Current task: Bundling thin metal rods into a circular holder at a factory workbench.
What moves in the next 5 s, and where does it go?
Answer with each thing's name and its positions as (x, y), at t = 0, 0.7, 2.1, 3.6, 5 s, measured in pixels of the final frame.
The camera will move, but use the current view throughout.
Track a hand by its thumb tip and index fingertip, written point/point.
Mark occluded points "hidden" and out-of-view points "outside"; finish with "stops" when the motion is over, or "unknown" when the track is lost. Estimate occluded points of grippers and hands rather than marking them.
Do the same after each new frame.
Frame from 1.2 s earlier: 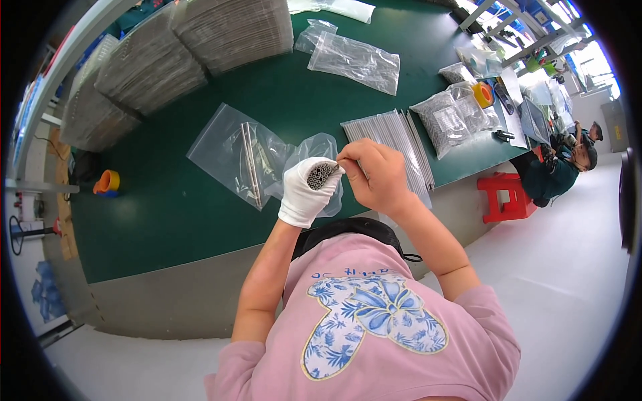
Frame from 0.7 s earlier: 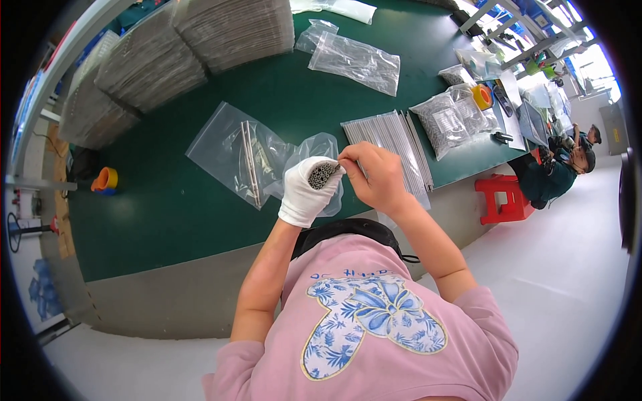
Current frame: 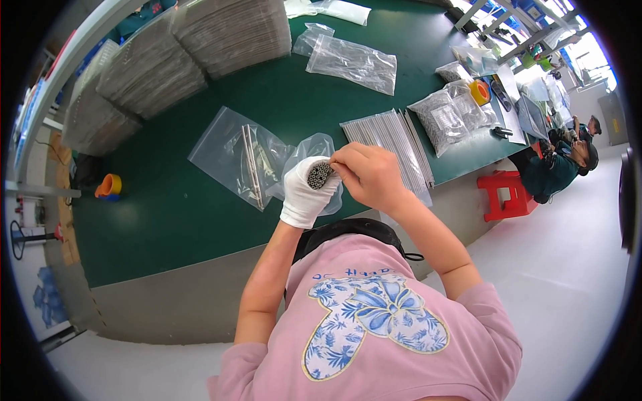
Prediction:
bundle of thin metal rods: (319, 175) (321, 176) (312, 183) (305, 175) (288, 182)
left hand: (338, 173)/(330, 161) (339, 173)/(332, 163) (327, 173)/(323, 167) (321, 167)/(317, 160) (310, 174)/(301, 165)
right hand: (335, 165)/(337, 163) (341, 162)/(342, 159) (337, 161)/(337, 158) (328, 161)/(328, 156) (311, 170)/(313, 163)

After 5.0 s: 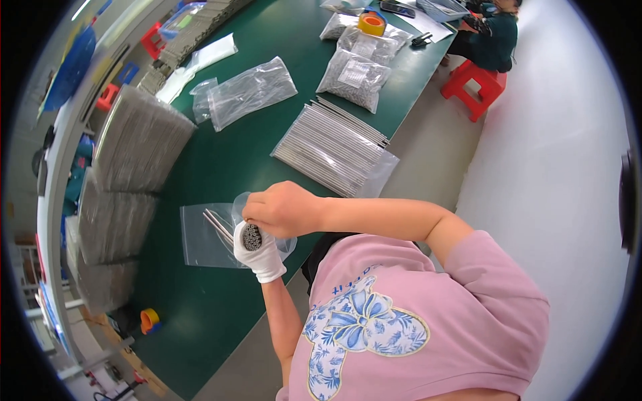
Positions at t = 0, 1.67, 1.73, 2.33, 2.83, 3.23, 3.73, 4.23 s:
bundle of thin metal rods: (252, 238) (258, 227) (253, 228) (249, 234) (250, 234) (258, 229) (262, 228) (263, 227)
single thin metal rod: hidden (383, 74) (392, 83) (362, 116) (354, 112) stops
left hand: (264, 219)/(252, 217) (264, 208)/(258, 208) (263, 210)/(258, 211) (257, 215)/(251, 216) (258, 217)/(252, 217) (266, 212)/(259, 210) (271, 211)/(264, 212) (274, 210)/(265, 211)
right hand: (254, 222)/(250, 217) (439, 47)/(436, 52) (446, 68)/(443, 72) (400, 129)/(397, 137) (509, 115)/(506, 113) (487, 85)/(480, 82) (267, 190)/(263, 186) (256, 201)/(253, 195)

